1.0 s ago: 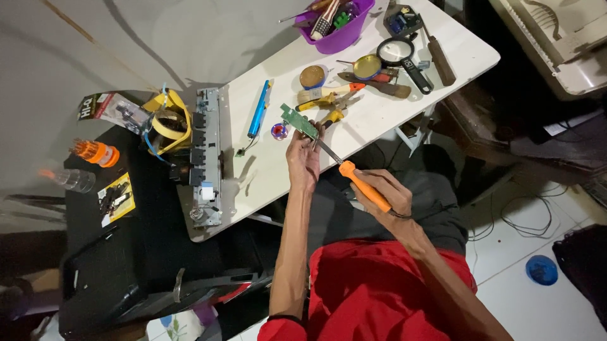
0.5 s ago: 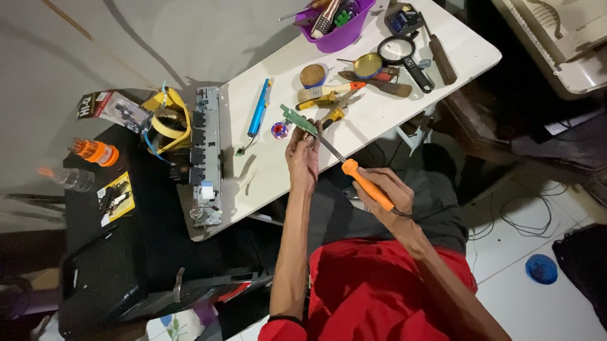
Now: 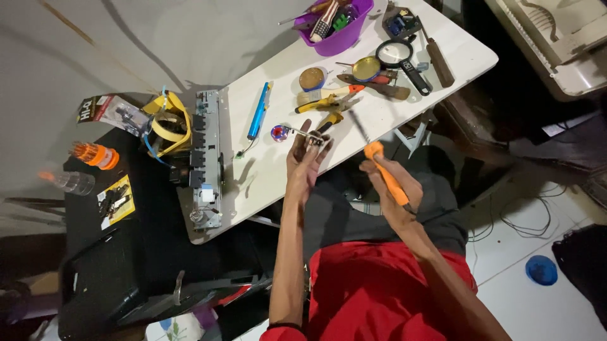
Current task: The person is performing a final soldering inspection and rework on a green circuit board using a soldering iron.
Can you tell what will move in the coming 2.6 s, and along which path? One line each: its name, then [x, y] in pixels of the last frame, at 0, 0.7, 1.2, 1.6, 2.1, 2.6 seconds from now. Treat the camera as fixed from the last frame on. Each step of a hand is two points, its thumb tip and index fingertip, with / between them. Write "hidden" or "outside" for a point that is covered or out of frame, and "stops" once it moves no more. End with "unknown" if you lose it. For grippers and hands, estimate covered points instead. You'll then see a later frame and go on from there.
orange-handled soldering iron: [379, 160] [347, 117] [328, 124] [344, 108] [353, 96] [357, 95]
green circuit board: [307, 134] [326, 162] [336, 171] [336, 160] [344, 152] [349, 154]
left hand: [318, 146]/[308, 122] [327, 184]/[324, 140] [329, 185]/[340, 153] [345, 185]/[333, 153] [348, 169]/[335, 152] [344, 167]/[337, 156]
right hand: [366, 169]/[373, 155] [329, 152]/[337, 118] [321, 143]/[320, 130] [328, 130]/[336, 114] [332, 110]/[343, 97] [331, 111]/[348, 102]

